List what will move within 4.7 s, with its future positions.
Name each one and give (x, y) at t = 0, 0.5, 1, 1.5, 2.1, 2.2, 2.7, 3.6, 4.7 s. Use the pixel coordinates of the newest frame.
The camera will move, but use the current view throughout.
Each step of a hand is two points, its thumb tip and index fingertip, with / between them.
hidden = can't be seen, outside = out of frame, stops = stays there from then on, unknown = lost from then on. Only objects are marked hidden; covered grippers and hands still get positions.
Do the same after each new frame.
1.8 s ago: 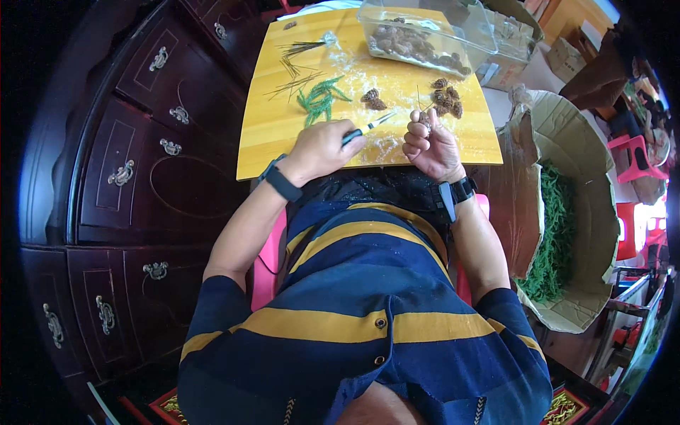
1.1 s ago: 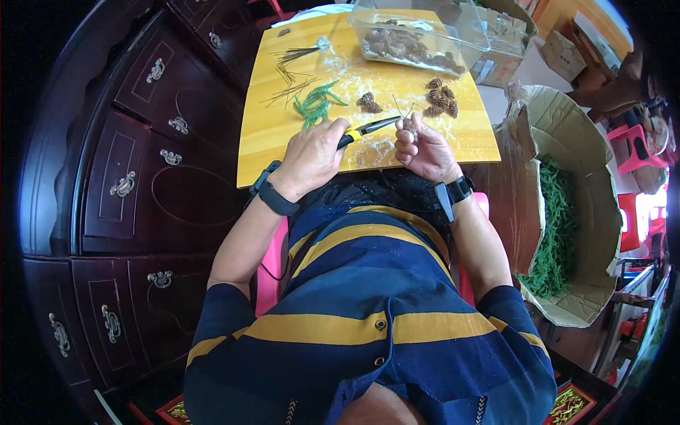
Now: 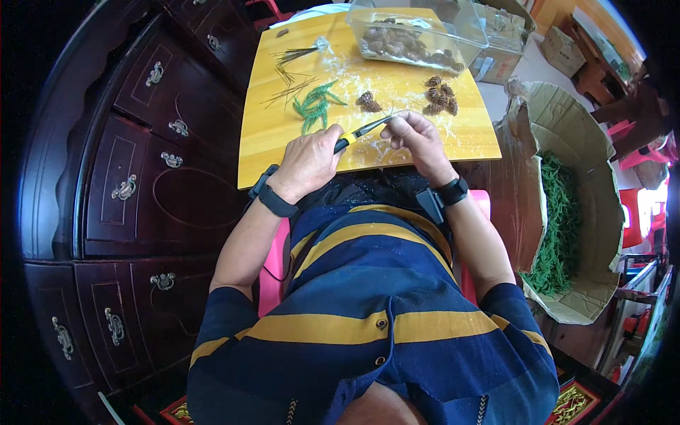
yellow and black needle-nose pliers: (352, 136) (352, 141) (352, 140) (355, 139) (380, 146) (388, 142) (389, 129) hidden hidden
left hand: (340, 150)/(336, 137) (343, 155)/(339, 143) (344, 154)/(339, 143) (347, 155)/(340, 144) (377, 157)/(364, 140) (385, 152)/(373, 135) (393, 132)/(377, 118) (190, 146)/(228, 136) (405, 89)/(378, 100)
right hand: (397, 120)/(387, 124) (390, 125)/(386, 124) (392, 125)/(386, 123) (392, 127)/(393, 124) (469, 89)/(476, 90) (467, 92)/(477, 95) (463, 91)/(469, 91) (375, 82)/(377, 74) (407, 90)/(407, 81)

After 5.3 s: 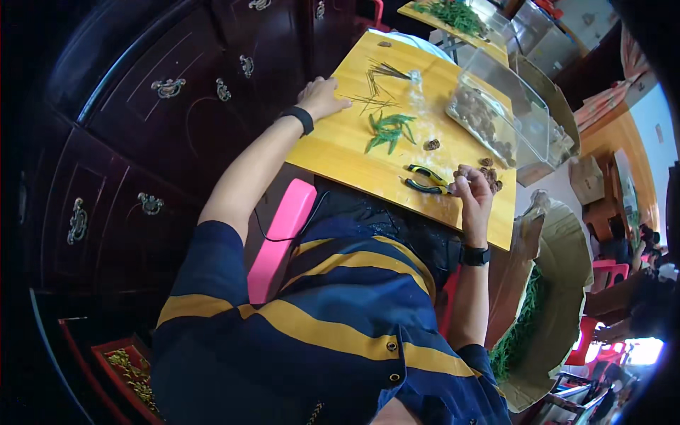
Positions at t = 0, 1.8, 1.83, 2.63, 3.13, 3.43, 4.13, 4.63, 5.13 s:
small brown pine cone: (460, 175) (457, 177) (457, 177) (455, 174) (451, 173) (444, 172) (441, 170) stops
left hand: (348, 103)/(333, 85) (322, 126)/(319, 112) (322, 127)/(319, 111) (303, 129)/(303, 128) (298, 128)/(300, 131) (291, 121)/(293, 123) (292, 122)/(296, 122) (293, 122)/(296, 121) (288, 120)/(291, 119)
right hand: (461, 178)/(461, 168) (457, 178)/(457, 169) (457, 178)/(457, 169) (455, 177)/(454, 168) (448, 177)/(450, 167) (443, 175)/(445, 168) (442, 175)/(442, 168) (442, 172)/(443, 164) (443, 171)/(443, 159)

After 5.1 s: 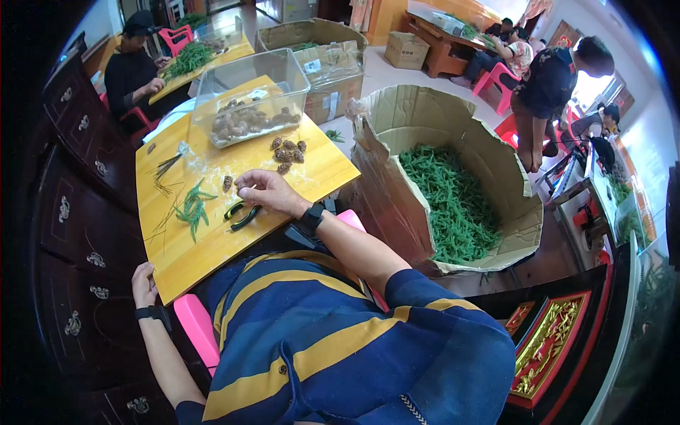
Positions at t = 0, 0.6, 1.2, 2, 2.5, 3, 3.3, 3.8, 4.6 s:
small brown pine cone: (243, 187) (242, 188) (249, 187) (251, 193) (246, 198) (243, 200) (243, 202) (243, 203) (239, 208)
left hand: (149, 266)/(150, 263) (152, 263)/(153, 260) (149, 262)/(150, 263) (229, 221)/(229, 223) stops
right hand: (241, 192)/(236, 183) (241, 194)/(237, 185) (251, 190)/(245, 182) (252, 199)/(248, 191) (246, 205)/(242, 194) (244, 211)/(240, 199) (244, 213)/(239, 201) (244, 213)/(239, 201) (241, 208)/(232, 204)

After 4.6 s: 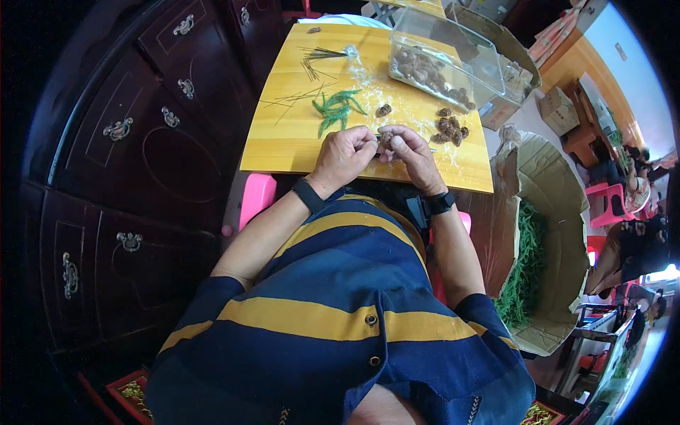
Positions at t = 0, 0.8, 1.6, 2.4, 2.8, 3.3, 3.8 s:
small brown pine cone: (387, 140) (385, 142) (388, 144) (394, 152) (390, 146) (389, 148) (383, 148)
right hand: (391, 142)/(380, 131) (394, 138)/(383, 133) (396, 138)/(384, 136) (404, 141)/(391, 141) (397, 139)/(388, 137) (398, 139)/(388, 139) (389, 139)/(380, 139)

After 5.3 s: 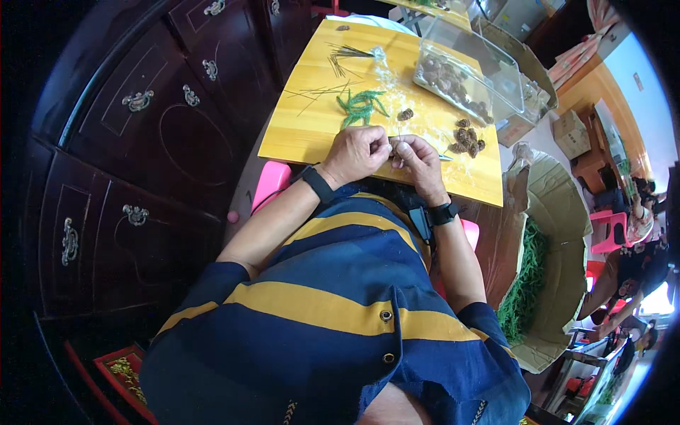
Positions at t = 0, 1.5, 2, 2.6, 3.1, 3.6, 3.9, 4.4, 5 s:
left hand: (386, 145)/(380, 146) (381, 134)/(386, 122) (390, 142)/(394, 142) (385, 139)/(383, 140) (384, 140)/(380, 140) (387, 142)/(384, 141) (388, 143)/(393, 141) (390, 149)/(397, 148) (385, 145)/(384, 143)
right hand: (400, 146)/(391, 142) (394, 152)/(382, 152) (402, 149)/(388, 153) (401, 146)/(388, 148) (387, 149)/(382, 149) (399, 145)/(389, 148) (402, 144)/(392, 149) (404, 143)/(395, 148) (394, 147)/(386, 151)

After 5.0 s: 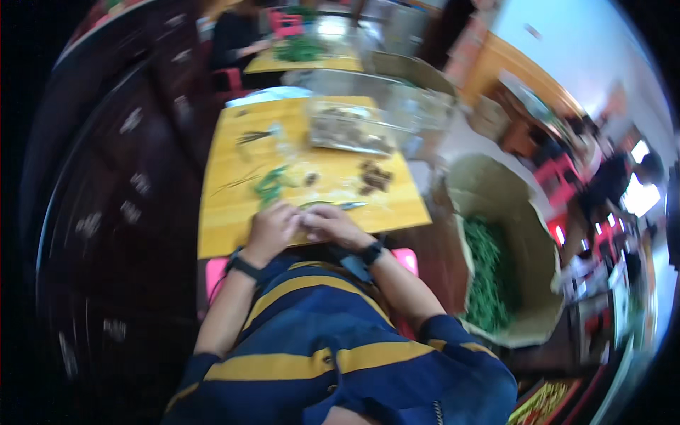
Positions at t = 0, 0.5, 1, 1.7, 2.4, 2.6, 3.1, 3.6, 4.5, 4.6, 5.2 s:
yellow and black needle-nose pliers: (331, 207) (331, 207) (331, 207) (331, 207) (320, 213) (312, 219) (306, 201) (306, 201) (318, 198) (319, 195) (327, 191)
small brown pine cone: hidden hidden hidden (337, 193) (356, 182) (357, 182) (342, 186) (338, 190) (352, 193) (351, 191) (361, 191)
thin wire piece: hidden hidden hidden hidden (353, 170) (354, 170) (339, 176) (334, 179) (345, 187) (346, 186) (354, 187)
left hand: (298, 217)/(296, 216) (289, 216)/(288, 217) (288, 216)/(286, 218) (290, 205)/(287, 202) (320, 227)/(311, 216) (304, 233)/(298, 225) (293, 221)/(294, 202) (293, 220)/(294, 199) (303, 214)/(306, 204) (305, 212)/(308, 201) (310, 206)/(319, 196)
right hand: (306, 215)/(303, 220) (296, 220)/(294, 222) (298, 226)/(300, 220) (342, 186)/(333, 185) (364, 177)/(350, 178) (366, 176)/(352, 176) (351, 181)/(341, 180) (345, 184)/(337, 181) (347, 193)/(352, 187) (351, 192)/(354, 187) (357, 192)/(358, 188)

